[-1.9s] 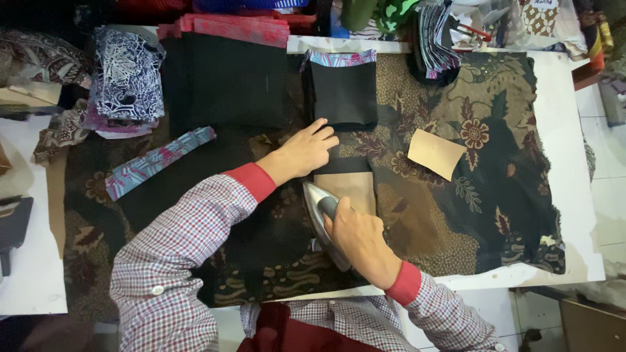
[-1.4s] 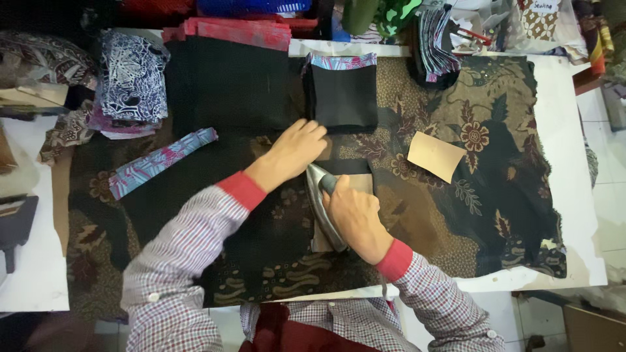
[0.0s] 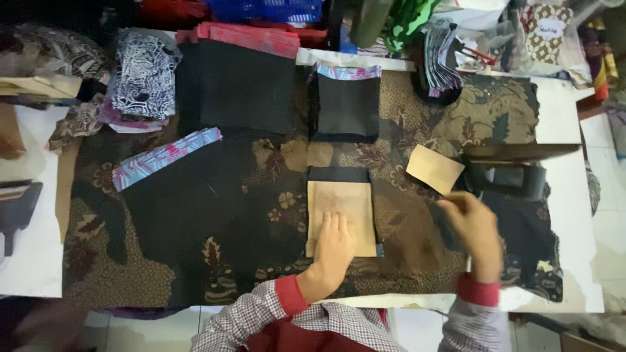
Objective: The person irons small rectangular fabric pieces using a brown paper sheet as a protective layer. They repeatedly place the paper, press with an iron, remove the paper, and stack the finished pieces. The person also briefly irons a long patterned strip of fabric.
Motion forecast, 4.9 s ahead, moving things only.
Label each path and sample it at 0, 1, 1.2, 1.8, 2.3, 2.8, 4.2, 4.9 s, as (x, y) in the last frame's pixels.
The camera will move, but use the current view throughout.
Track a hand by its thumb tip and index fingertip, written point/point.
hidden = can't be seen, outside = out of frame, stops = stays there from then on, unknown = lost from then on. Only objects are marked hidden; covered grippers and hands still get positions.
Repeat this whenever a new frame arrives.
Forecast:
grey electric iron: (509, 171) (509, 171) (509, 171) (509, 171) (509, 171) (509, 171) (509, 171) (434, 194)
small brown paper piece: (434, 169) (310, 191) (314, 181) (439, 149) stops
black fabric piece with patterned trim: (338, 175) (338, 175) (338, 175) (338, 175) (352, 171) (349, 172) (354, 185) (345, 187)
left hand: (347, 233)/(343, 222) (357, 240)/(356, 229) (357, 238)/(355, 224) (357, 217)/(359, 213) (363, 213)/(378, 198) (359, 219)/(375, 201) stops
right hand: (444, 205)/(452, 198) (320, 216)/(301, 213) (325, 203)/(302, 196) (412, 181)/(410, 163) (377, 181)/(382, 174) (374, 177)/(376, 169) (396, 206)/(397, 187) (427, 185)/(454, 184)

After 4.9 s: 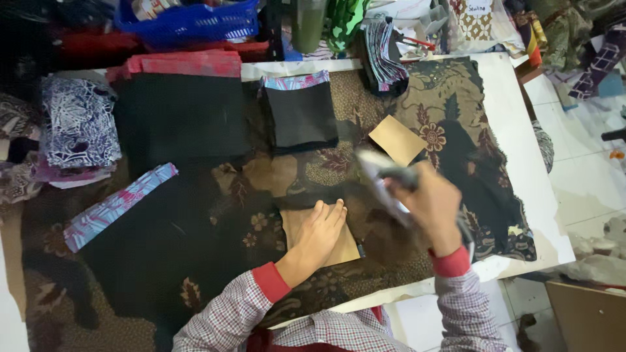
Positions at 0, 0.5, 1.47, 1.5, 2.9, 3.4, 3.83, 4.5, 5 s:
grey electric iron: (396, 191) (372, 204) (376, 202) (376, 202) (376, 202) (376, 202) (370, 201) (315, 188) (333, 197)
black fabric piece with patterned trim: (309, 201) (308, 202) (297, 194) (296, 194) (297, 197) (303, 200) (312, 199) stops
left hand: (334, 228)/(343, 204) (323, 246)/(331, 235) (275, 219)/(271, 204) (275, 219)/(271, 203) (280, 221)/(272, 204) (279, 220)/(274, 195) (281, 221)/(279, 209) (279, 220)/(273, 217) (276, 224)/(278, 207)
right hand: (388, 184)/(413, 177) (355, 196)/(373, 181) (305, 216)/(291, 198) (306, 214)/(291, 197) (286, 206)/(278, 196) (287, 220)/(278, 202) (348, 192)/(375, 181) (293, 204)/(315, 182) (316, 209)/(336, 193)

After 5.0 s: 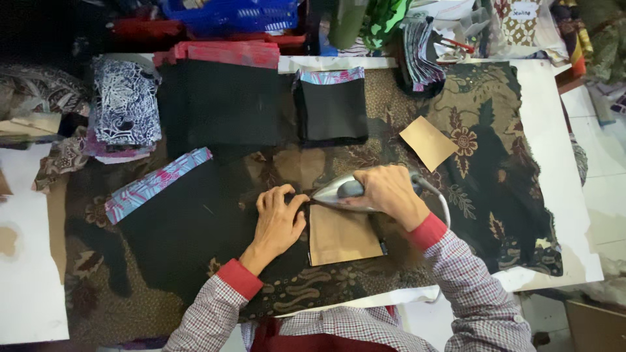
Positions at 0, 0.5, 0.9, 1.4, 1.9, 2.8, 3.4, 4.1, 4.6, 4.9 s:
grey electric iron: (360, 193) (494, 171) (507, 159) stops
small brown paper piece: (428, 143) (428, 143) (428, 143) (380, 147) (344, 207) (341, 207) (434, 194) stops
large brown paper sheet: (343, 233) (343, 233) (343, 233) (343, 233) (343, 233) (343, 233) (340, 233) (424, 129) stops
black fabric piece with patterned trim: (337, 193) (337, 193) (337, 193) (337, 193) (337, 193) (337, 193) (337, 193) (340, 225) (339, 223) (340, 219)
left hand: (301, 214)/(304, 197) (303, 214)/(306, 197) (309, 219)/(307, 197) (309, 220)/(307, 198) (307, 221)/(306, 198) (308, 222)/(300, 188) (303, 214)/(310, 197) (303, 265)/(307, 256) (316, 256)/(316, 254) (320, 244)/(325, 234)
right hand: (342, 202)/(363, 189) (499, 163)/(497, 155) (474, 195)/(500, 202) (401, 175)/(388, 151) (353, 222)/(335, 200) (348, 220)/(335, 205) (379, 265)/(367, 250) (390, 253)/(388, 243) (365, 272)/(373, 249) (380, 247)/(379, 238)

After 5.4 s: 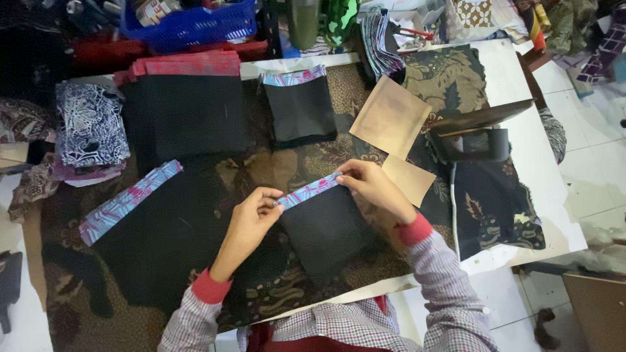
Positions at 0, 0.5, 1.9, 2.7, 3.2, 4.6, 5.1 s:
grey electric iron: (472, 137) (472, 137) (416, 249) (461, 116) stops
black fabric piece with patterned trim: (326, 228) (325, 222) (324, 219) (322, 219) (318, 209) (300, 97) (296, 91)
left hand: (281, 207)/(279, 195) (283, 198)/(282, 190) (281, 198)/(275, 183) (281, 199)/(273, 181) (279, 187)/(274, 167) (265, 59)/(260, 53) (282, 123)/(280, 109)
right hand: (337, 180)/(334, 176) (443, 176)/(476, 173) (394, 244)/(397, 223) (440, 162)/(452, 162) (335, 162)/(335, 162) (323, 53)/(327, 51) (329, 117)/(329, 104)

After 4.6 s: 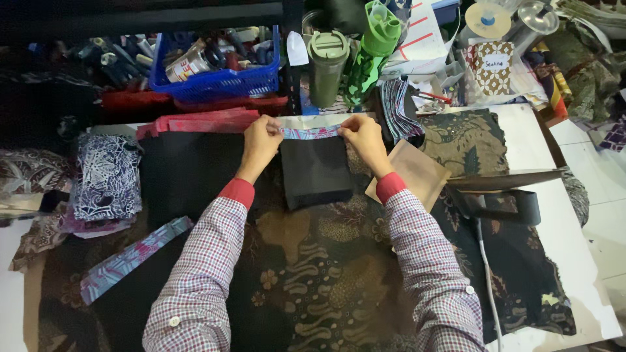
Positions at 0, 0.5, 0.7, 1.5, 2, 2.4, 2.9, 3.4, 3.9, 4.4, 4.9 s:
large brown paper sheet: (413, 176) (413, 176) (413, 176) (413, 176) (413, 176) (413, 176) (413, 176) (413, 176) (413, 176) (413, 176) (396, 192)
black fabric piece with patterned trim: (155, 284) (155, 284) (155, 284) (155, 284) (155, 284) (155, 284) (158, 292) (159, 287) (221, 292) (313, 273) (318, 285)
left hand: (282, 133)/(278, 127) (298, 207)/(297, 192) (300, 203)/(298, 194) (297, 195)/(300, 192) (288, 208)/(289, 206) (262, 266)/(268, 257) (134, 270)/(124, 262) (140, 272)/(127, 272) (218, 289)/(214, 285) (335, 327)/(337, 320) (340, 341)/(335, 328)
right hand: (340, 129)/(345, 126) (348, 199)/(348, 184) (344, 191)/(345, 186) (346, 192)/(341, 183) (356, 209)/(342, 196) (396, 251)/(391, 235) (415, 262)/(425, 245) (414, 261)/(427, 234) (424, 267)/(444, 242) (407, 237)/(415, 217) (423, 240)/(419, 221)

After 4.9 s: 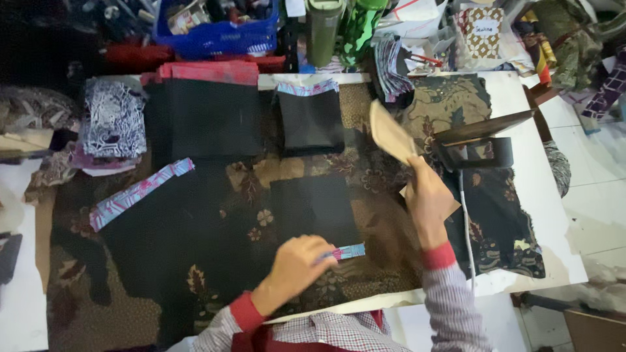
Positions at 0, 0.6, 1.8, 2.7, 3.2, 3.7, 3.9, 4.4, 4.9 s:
large brown paper sheet: (393, 135) (317, 226) (317, 230) stops
left hand: (332, 262)/(328, 250) (295, 250)/(283, 209) (291, 262)/(284, 216) (292, 267)/(285, 216) stops
right hand: (415, 177)/(412, 158) (338, 264)/(331, 247) (347, 251)/(344, 233) (350, 253)/(345, 233) stops

